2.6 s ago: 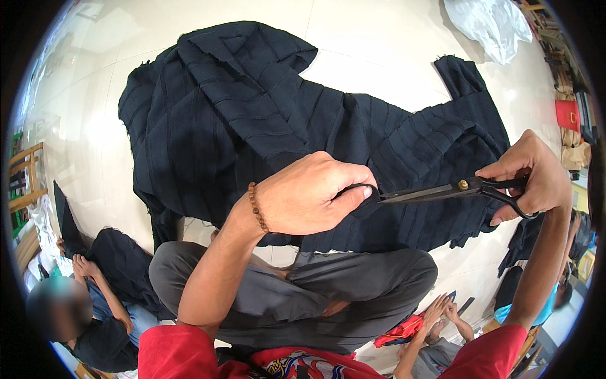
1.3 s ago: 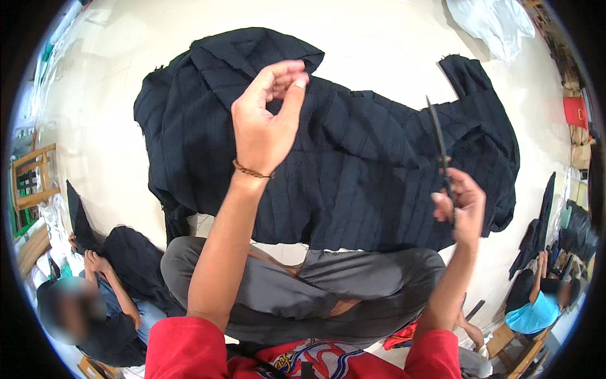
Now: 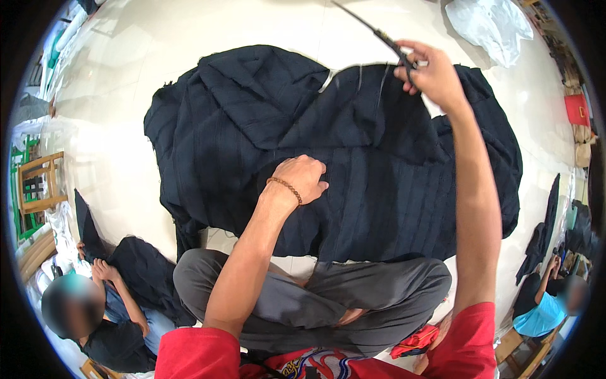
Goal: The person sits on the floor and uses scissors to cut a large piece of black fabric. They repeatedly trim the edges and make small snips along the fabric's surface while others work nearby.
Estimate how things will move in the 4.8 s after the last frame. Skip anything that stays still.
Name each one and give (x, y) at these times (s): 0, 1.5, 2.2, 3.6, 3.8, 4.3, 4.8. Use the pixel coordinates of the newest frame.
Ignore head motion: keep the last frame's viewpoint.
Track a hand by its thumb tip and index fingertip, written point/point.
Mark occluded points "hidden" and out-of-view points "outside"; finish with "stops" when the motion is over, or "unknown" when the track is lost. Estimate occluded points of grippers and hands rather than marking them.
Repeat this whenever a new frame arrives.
black tailor's scissors: (388, 43) (431, 183) (398, 190) (362, 184) stops
large black striped fabric: (331, 166) (347, 157) (351, 154) (348, 154) stops
left hand: (322, 185)/(320, 171) (291, 212)/(260, 161) (349, 136)/(347, 121) (344, 126)/(341, 124) stops
right hand: (403, 73)/(397, 47) (421, 201)/(439, 190) (388, 206)/(394, 198) (361, 199)/(357, 197) (360, 199)/(357, 197) (356, 199)/(354, 194) (352, 200)/(352, 194)

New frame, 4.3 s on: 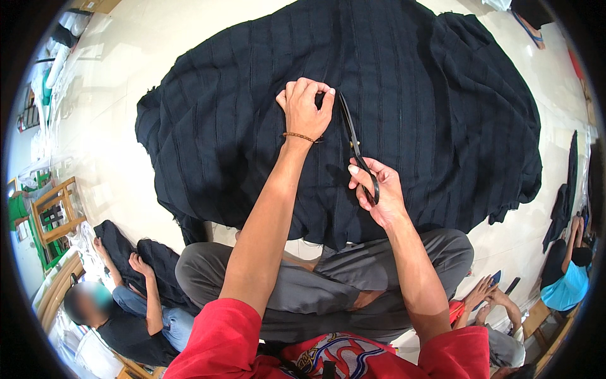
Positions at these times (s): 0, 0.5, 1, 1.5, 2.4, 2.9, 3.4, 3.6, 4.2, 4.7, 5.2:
black tailor's scissors: (355, 149) (354, 148) (418, 137) (466, 185) (457, 181) stops
large black striped fabric: (339, 123) (339, 124) (339, 121) (342, 112) (313, 140) (348, 134) stops
left hand: (331, 92)/(327, 92) (331, 92)/(327, 92) (324, 81)/(318, 67) (324, 3)/outside (334, 192)/(336, 174) (359, 157)/(361, 147) (352, 156)/(356, 149) (352, 158)/(358, 147) (358, 162)/(362, 155) (352, 160)/(355, 155) (343, 150)/(344, 143)
right hand: (352, 168)/(352, 164) (348, 170)/(349, 164) (405, 159)/(425, 135) (449, 183)/(452, 187) (364, 158)/(367, 136) (376, 159)/(377, 149) (374, 157)/(372, 148) (374, 157)/(372, 147) (372, 162)/(371, 150) stops

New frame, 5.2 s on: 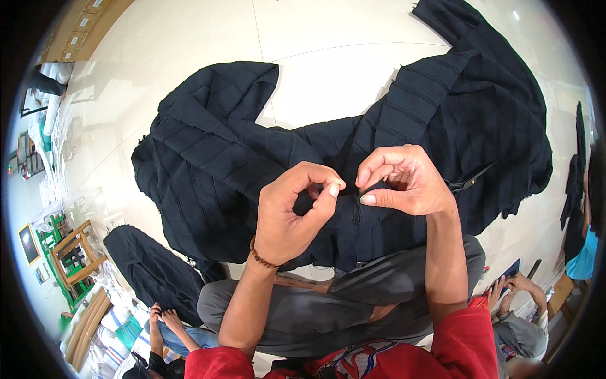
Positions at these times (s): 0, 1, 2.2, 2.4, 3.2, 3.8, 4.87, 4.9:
large black striped fabric: (343, 166) (340, 168) (341, 168) (340, 169) (328, 185) (310, 214) (304, 223) (304, 225)
left hand: (334, 191)/(333, 183) (339, 197)/(329, 201) (338, 192)/(332, 198) (334, 192)/(331, 200) (169, 218)/(159, 217) (366, 222)/(355, 174) (332, 204)/(312, 191) (322, 195)/(305, 183)
right hand: (365, 202)/(362, 183) (361, 213)/(356, 192) (362, 214)/(356, 191) (359, 217)/(353, 197) (348, 214)/(346, 211) (354, 238)/(358, 231) unknown

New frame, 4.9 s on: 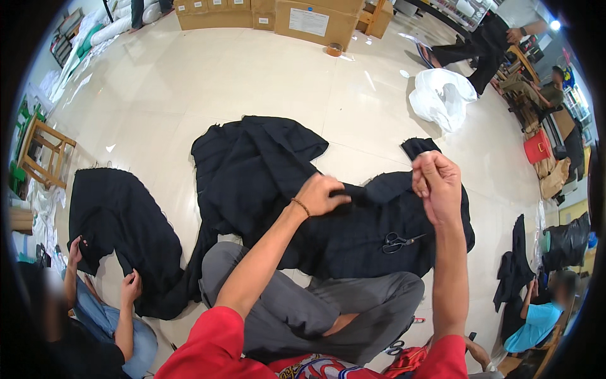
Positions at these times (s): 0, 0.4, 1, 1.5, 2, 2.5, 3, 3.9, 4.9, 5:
large black striped fabric: (327, 213) (331, 198) (338, 195) (344, 197) (332, 209) (336, 206) (332, 210) stops
left hand: (346, 197)/(339, 189) (350, 223)/(335, 215) (328, 238)/(320, 230) (325, 242)/(322, 237) (250, 244)/(249, 239) (267, 235)/(269, 221) (302, 229)/(295, 223) (275, 233)/(268, 225) (285, 243)/(278, 234) (288, 242)/(279, 235)
right hand: (423, 157)/(418, 175) (420, 182)/(433, 179) (451, 113)/(460, 116) (465, 116)/(476, 113) (477, 165)/(490, 171) (496, 184)/(507, 202) (499, 190)/(500, 162) (522, 225)/(526, 235) (416, 265)/(401, 245) (400, 241)/(404, 215)

